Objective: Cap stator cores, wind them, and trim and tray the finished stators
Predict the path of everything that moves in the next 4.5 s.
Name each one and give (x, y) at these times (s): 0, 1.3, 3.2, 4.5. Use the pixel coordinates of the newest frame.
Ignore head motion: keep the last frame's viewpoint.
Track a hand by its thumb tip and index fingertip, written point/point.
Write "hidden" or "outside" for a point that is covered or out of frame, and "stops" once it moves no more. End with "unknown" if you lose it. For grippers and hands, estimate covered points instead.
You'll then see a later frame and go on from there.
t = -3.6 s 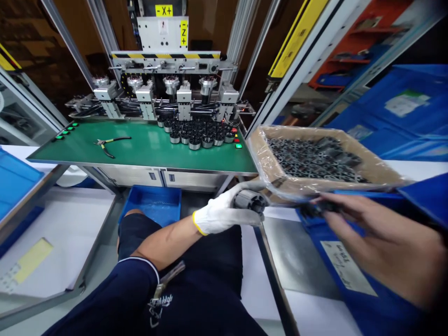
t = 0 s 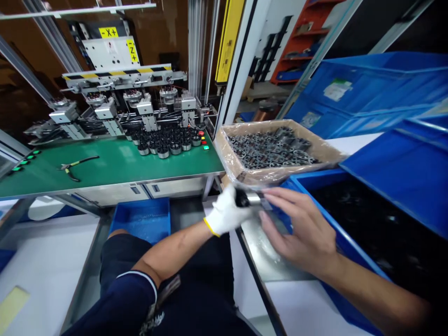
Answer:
silver stator core: (251, 198) (243, 208) hidden hidden
right hand: (261, 210)/(259, 197) (248, 218)/(254, 200) (320, 225)/(322, 228) unknown

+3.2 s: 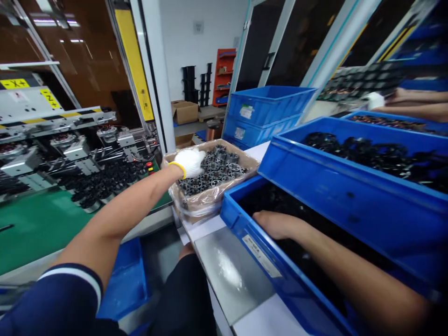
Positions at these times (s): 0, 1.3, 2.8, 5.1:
silver stator core: hidden (123, 246) (159, 240) (81, 288)
left hand: (202, 169)/(202, 157) (103, 249)/(136, 214) (158, 259)/(169, 221) (56, 331)/(110, 251)

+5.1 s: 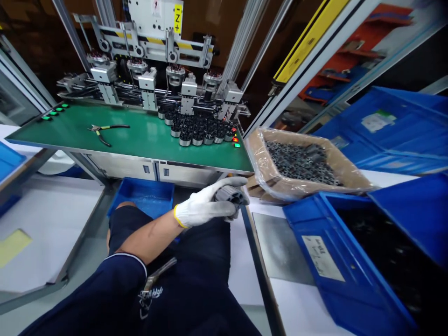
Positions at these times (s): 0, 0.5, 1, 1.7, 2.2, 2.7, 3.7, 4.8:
silver stator core: (232, 195) (262, 201) (262, 204) (263, 212) (280, 208) (298, 203) (285, 230) (185, 150)
black plastic stator cap: hidden hidden (279, 213) (281, 221) (283, 210) (285, 199) (289, 219) (184, 144)
left hand: (236, 211)/(246, 183) (282, 229)/(274, 187) (291, 234)/(275, 190) (288, 242)/(281, 202) unknown

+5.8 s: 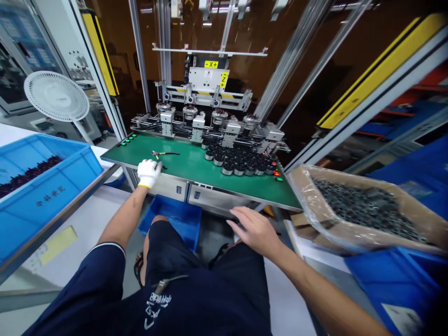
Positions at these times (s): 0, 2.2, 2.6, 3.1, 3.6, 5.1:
yellow and black cutting pliers: (159, 155) (159, 155) (168, 155) (168, 117) (175, 87) (176, 97)
left hand: (160, 164)/(157, 172) (151, 171)/(150, 169) (150, 163)/(145, 171) (150, 163)/(148, 158) (156, 163)/(154, 159) (155, 166)/(154, 162)
right hand: (231, 219)/(230, 214) (167, 142)/(177, 130) (168, 160)/(168, 156) (173, 112)/(169, 124) (173, 85)/(175, 93) (172, 95)/(176, 98)

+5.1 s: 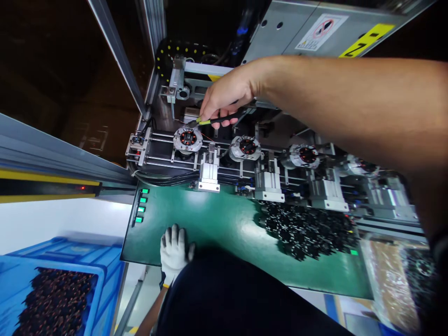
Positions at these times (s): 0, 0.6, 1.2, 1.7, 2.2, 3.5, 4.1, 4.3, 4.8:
yellow and black cutting pliers: (205, 121) (197, 129) (195, 130) (288, 133) (280, 135) (272, 139) (276, 138) (358, 138) (371, 144)
right hand: (197, 122)/(206, 125) (191, 123)/(208, 134) (191, 132)/(194, 138) (277, 132)/(281, 142) (271, 133)/(275, 142) (262, 141)/(269, 143) (275, 141)/(278, 145) (356, 138)/(344, 145) (357, 144)/(359, 150)

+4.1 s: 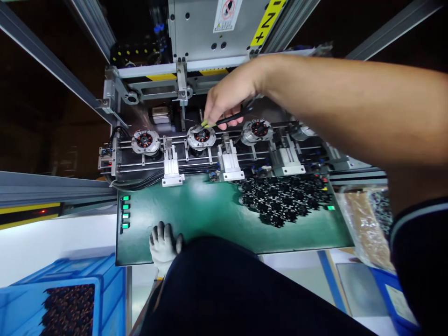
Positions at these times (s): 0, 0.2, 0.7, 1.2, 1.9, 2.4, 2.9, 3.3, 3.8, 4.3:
yellow and black cutting pliers: (208, 124) (259, 110) (293, 109) (287, 110) (288, 109) (284, 106) (276, 115) (273, 115) (380, 100) (358, 103)
right hand: (209, 127)/(215, 129) (263, 109)/(262, 117) (289, 111)/(294, 116) (279, 112)/(288, 116) (281, 111)/(290, 115) (284, 110)/(284, 114) (273, 118)/(282, 121) (272, 121)/(270, 126) (381, 101)/(376, 108) (351, 102)/(361, 109)

